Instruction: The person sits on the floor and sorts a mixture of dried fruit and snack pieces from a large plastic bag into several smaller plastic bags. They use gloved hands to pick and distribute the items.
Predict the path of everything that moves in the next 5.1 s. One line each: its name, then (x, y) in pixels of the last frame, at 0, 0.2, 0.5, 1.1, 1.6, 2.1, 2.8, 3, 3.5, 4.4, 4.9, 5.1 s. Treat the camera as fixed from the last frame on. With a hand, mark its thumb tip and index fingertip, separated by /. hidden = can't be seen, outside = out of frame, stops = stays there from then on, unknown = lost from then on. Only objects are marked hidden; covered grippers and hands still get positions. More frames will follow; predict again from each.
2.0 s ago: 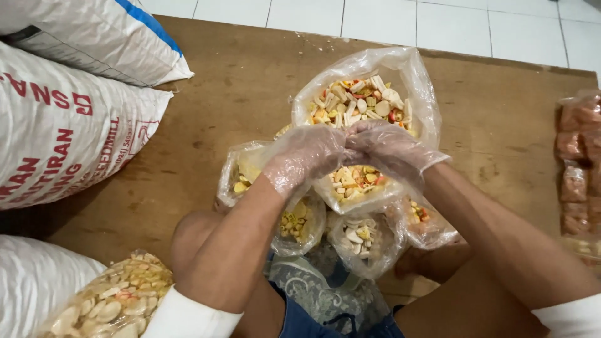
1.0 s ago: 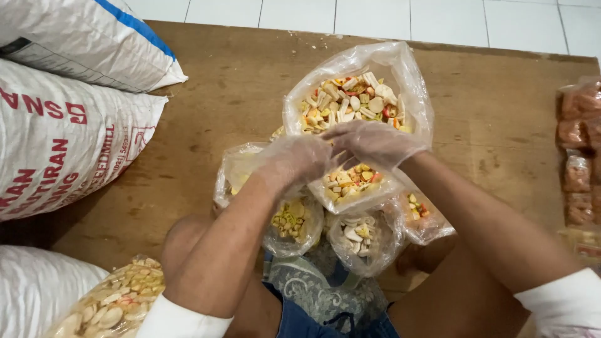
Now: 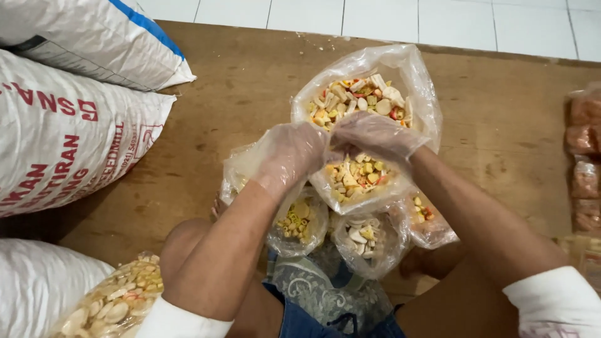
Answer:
left hand: (312, 159)/(309, 158) (314, 161)/(313, 159) (307, 178)/(303, 169) (294, 181)/(296, 187) (306, 181)/(308, 186) (310, 178)/(310, 184) (355, 173)/(336, 176) (319, 206)/(309, 196) (342, 185)/(325, 183) (371, 167)/(342, 164) (321, 200)/(311, 194) (342, 195)/(335, 187)
right hand: (324, 137)/(328, 149) (331, 137)/(330, 148) (379, 153)/(380, 151) (354, 144)/(354, 156) (374, 152)/(375, 165) (354, 154)/(349, 153) (350, 165)/(340, 159) (354, 167)/(342, 167) (345, 160)/(345, 172) (358, 151)/(339, 136) (361, 161)/(345, 136) (355, 154)/(345, 128)

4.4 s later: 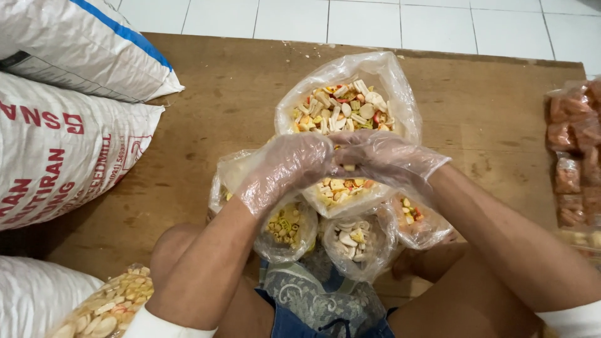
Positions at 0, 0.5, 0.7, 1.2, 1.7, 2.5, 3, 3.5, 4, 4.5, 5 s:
left hand: (350, 170)/(323, 168) (304, 204)/(295, 199) (323, 198)/(317, 191) (314, 182)/(313, 182) (303, 186)/(303, 187) (304, 177)/(303, 179) (304, 178)/(302, 181) (300, 181)/(298, 181) (308, 177)/(304, 179) (316, 168)/(313, 167) (315, 196)/(304, 191)
right hand: (335, 155)/(319, 140) (337, 164)/(323, 140) (331, 158)/(323, 133) (322, 151)/(312, 125) (330, 153)/(327, 155) (320, 162)/(321, 165) (323, 165)/(324, 169) (323, 175)/(325, 179) (332, 174)/(333, 179) (320, 149)/(322, 163) (332, 164)/(331, 175)

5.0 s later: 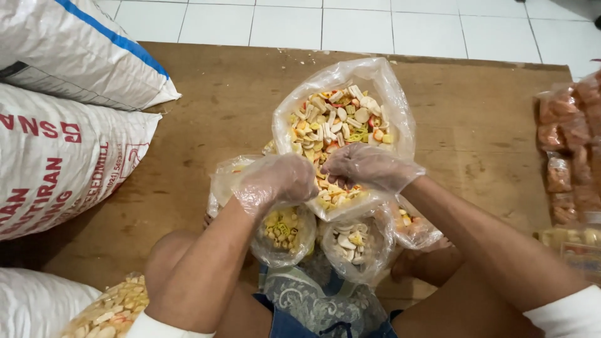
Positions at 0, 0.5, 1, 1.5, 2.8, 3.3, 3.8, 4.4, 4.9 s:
left hand: (313, 198)/(302, 193) (329, 171)/(317, 178) (291, 204)/(289, 202) (287, 194)/(285, 191) (304, 181)/(302, 185) (296, 178)/(296, 183) (304, 164)/(302, 167) (294, 206)/(287, 196) (318, 187)/(302, 188)
right hand: (329, 166)/(328, 177) (323, 155)/(327, 167) (326, 147)/(328, 153) (325, 159)/(328, 156) (313, 165)/(319, 165) (312, 178)/(314, 172) (325, 167)/(320, 154) (336, 157)/(327, 150) (323, 146)/(321, 155)

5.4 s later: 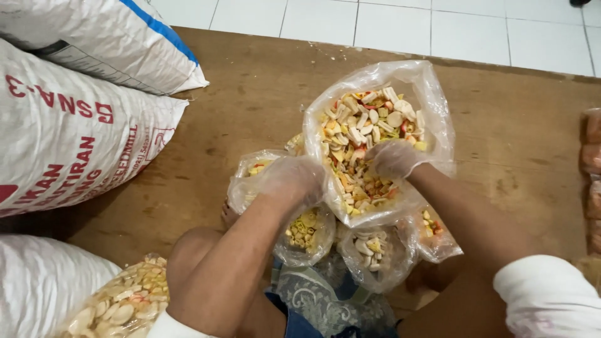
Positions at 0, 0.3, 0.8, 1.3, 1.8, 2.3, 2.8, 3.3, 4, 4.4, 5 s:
left hand: (310, 197)/(305, 194) (327, 187)/(325, 185) (328, 180)/(327, 179) (333, 174)/(329, 174) (305, 194)/(303, 192) (310, 187)/(308, 186) (336, 170)/(332, 172) (308, 194)/(306, 197) (325, 174)/(322, 171) (332, 188)/(331, 189) (313, 203)/(311, 195)
right hand: (377, 159)/(366, 160) (369, 168)/(369, 174) (357, 168)/(362, 171) (345, 155)/(348, 167) (330, 169)/(334, 173) (339, 165)/(342, 168) (342, 156)/(353, 170) (371, 166)/(359, 164) (353, 164)/(359, 162) (373, 166)/(370, 168) (367, 170)/(346, 167)

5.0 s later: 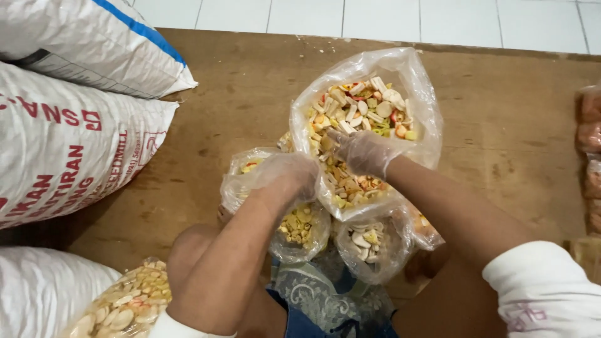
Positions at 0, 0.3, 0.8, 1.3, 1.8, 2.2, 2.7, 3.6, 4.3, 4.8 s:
left hand: (303, 197)/(302, 189) (305, 191)/(302, 184) (306, 188)/(303, 184) (320, 162)/(310, 158) (289, 194)/(283, 187) (293, 188)/(289, 189) (330, 170)/(329, 170) (342, 153)/(339, 160) (365, 161)/(358, 160) (402, 138)/(392, 136)
right hand: (355, 160)/(335, 158) (329, 165)/(312, 164) (335, 159)/(329, 159) (339, 145)/(330, 142) (366, 175)/(360, 171) (357, 177)/(350, 173) (398, 236)/(386, 238) (425, 187)/(406, 184) (432, 176)/(412, 171) (398, 150)/(401, 146)

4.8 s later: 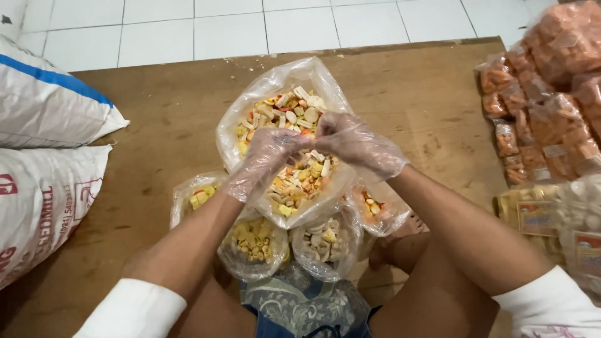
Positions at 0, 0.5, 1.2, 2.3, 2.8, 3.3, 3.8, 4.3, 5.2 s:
red and white snack piece: hidden hidden hidden hidden hidden (326, 148) (365, 160) hidden hidden
left hand: (311, 140)/(304, 139) (313, 138)/(312, 138) (296, 126)/(293, 129) (302, 167)/(299, 171) (294, 175)/(289, 176) (327, 148)/(319, 154) (313, 150)/(316, 156) (301, 169)/(296, 175) (330, 133)/(334, 144)
right hand: (312, 151)/(315, 147) (327, 145)/(328, 136) (358, 174)/(363, 174) (384, 181)/(367, 179) (372, 178)/(359, 169) (350, 155)/(343, 147) (366, 165)/(358, 165) (378, 175)/(367, 169) (357, 156)/(357, 159)

